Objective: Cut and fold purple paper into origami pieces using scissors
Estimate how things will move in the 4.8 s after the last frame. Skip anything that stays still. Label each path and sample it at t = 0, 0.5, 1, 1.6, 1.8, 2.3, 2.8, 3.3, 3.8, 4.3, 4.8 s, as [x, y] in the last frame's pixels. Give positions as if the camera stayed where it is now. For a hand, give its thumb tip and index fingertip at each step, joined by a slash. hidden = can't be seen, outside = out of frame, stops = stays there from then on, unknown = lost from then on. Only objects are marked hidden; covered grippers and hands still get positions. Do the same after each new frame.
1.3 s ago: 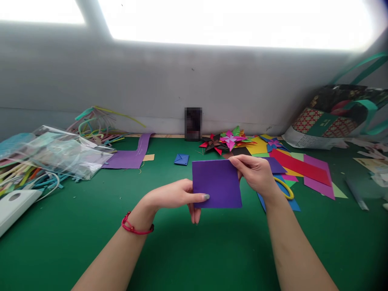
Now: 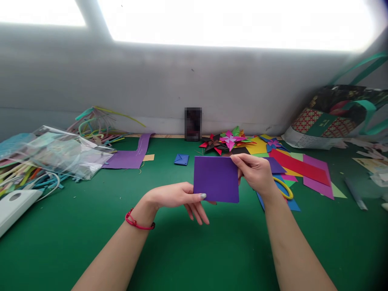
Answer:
folded purple paper: [216, 179] [218, 176] [217, 179] [216, 190] [215, 189] [218, 191] [220, 190] [205, 189] [207, 193] [192, 188] [202, 194]
red and yellow scissors: [285, 188] [285, 188] [285, 188] [285, 188] [285, 188] [271, 190] [285, 181] [272, 211] [249, 218] [260, 219] [268, 214]
left hand: [208, 193]/[215, 206] [207, 188]/[207, 202] [206, 177]/[207, 195] [202, 178]/[206, 173] [200, 178]/[204, 170] [210, 192]/[211, 175] [219, 208]/[220, 183] [192, 197]/[198, 179] [189, 199]/[195, 181] [179, 186]/[181, 177] [174, 191]/[183, 185]
right hand: [234, 159]/[229, 161] [235, 158]/[231, 160] [234, 159]/[229, 161] [239, 162]/[233, 159] [256, 173]/[252, 171] [262, 184]/[268, 177] [271, 175]/[271, 178] [239, 185]/[243, 189] [230, 189]/[233, 191] [227, 192]/[239, 190] [236, 191]/[247, 189]

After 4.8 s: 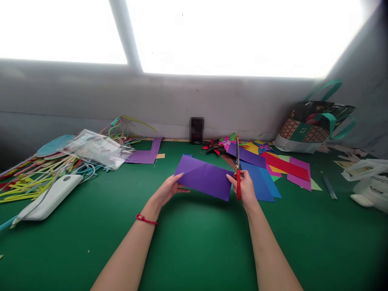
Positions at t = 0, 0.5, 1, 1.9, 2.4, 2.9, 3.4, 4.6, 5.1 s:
folded purple paper: [203, 178] [199, 166] [189, 135] [199, 146] stops
red and yellow scissors: [238, 172] [242, 169] [212, 170] [209, 170] stops
left hand: [183, 174]/[189, 172] [187, 165]/[187, 168] [179, 142]/[179, 148] [186, 147]/[185, 154] stops
right hand: [228, 176]/[237, 176] [231, 172]/[238, 176] [213, 177]/[209, 189] [210, 180]/[210, 195] stops

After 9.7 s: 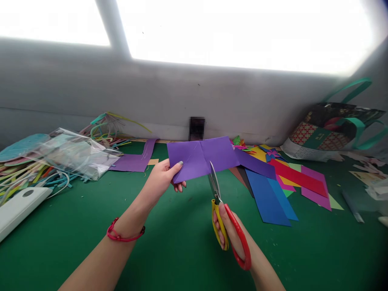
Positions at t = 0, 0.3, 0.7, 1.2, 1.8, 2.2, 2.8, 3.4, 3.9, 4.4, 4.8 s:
folded purple paper: [203, 158] [206, 161] [207, 162] [209, 164] [215, 170] [215, 170] [215, 171] [214, 171] [214, 172] [209, 173] [211, 173]
left hand: [185, 162]/[183, 171] [186, 164]/[185, 173] [185, 166]/[183, 172] [187, 168]/[184, 175] [193, 174]/[190, 182] [194, 173]/[190, 181] [193, 174]/[189, 183] [194, 174]/[190, 182] [191, 171]/[191, 176] [188, 165]/[191, 165] [188, 166]/[190, 166]

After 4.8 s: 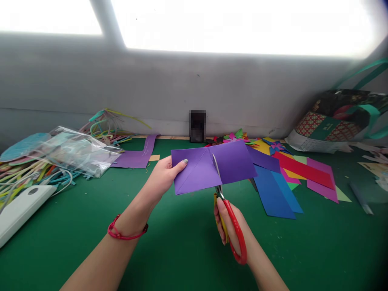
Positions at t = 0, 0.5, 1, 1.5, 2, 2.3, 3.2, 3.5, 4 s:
folded purple paper: [213, 167] [215, 172] [218, 175] [218, 175] [218, 174] [218, 174] [200, 178] [196, 173] [197, 169]
red and yellow scissors: [224, 209] [225, 211] [227, 212] [227, 211] [227, 212] [228, 212] [229, 214] [234, 205] [255, 188]
left hand: [189, 160]/[192, 160] [192, 162]/[194, 162] [195, 166]/[196, 171] [195, 166]/[196, 171] [195, 166]/[195, 171] [195, 166]/[195, 172] [195, 165]/[194, 169] [189, 160]/[191, 162] [182, 156]/[187, 163]
right hand: [218, 197]/[216, 215] [221, 197]/[215, 216] [222, 200]/[216, 214] [220, 202]/[217, 217] [220, 200]/[221, 218] [220, 200]/[221, 220] [218, 201]/[224, 220] [228, 194]/[227, 212] [240, 187]/[245, 194]

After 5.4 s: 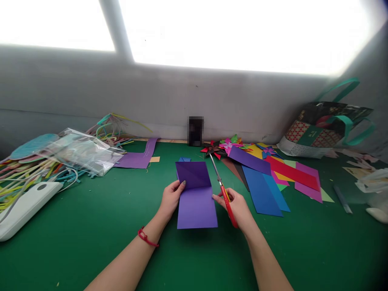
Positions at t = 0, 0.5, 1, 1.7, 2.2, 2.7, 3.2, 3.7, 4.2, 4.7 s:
folded purple paper: [196, 192] [198, 190] [194, 183] [195, 184] [196, 184] [194, 182] [196, 174] [185, 170] [195, 176] [205, 188]
red and yellow scissors: [224, 194] [223, 206] [224, 206] [224, 206] [224, 206] [224, 206] [217, 207] [232, 192] [236, 190] [237, 189]
left hand: [187, 183]/[189, 184] [190, 179]/[191, 184] [184, 173]/[186, 178] [185, 173]/[186, 179] [185, 174]/[185, 180] [185, 174]/[185, 180] [188, 178]/[188, 175] [185, 176]/[183, 173] [192, 181]/[191, 180] [193, 184]/[195, 191]
right hand: [216, 197]/[222, 200] [214, 198]/[219, 199] [200, 141]/[205, 137] [192, 143]/[199, 136] [192, 143]/[200, 134] [209, 168]/[211, 174] [219, 209]/[216, 189] [228, 195]/[228, 186] [226, 190]/[232, 179] [225, 191]/[231, 178]

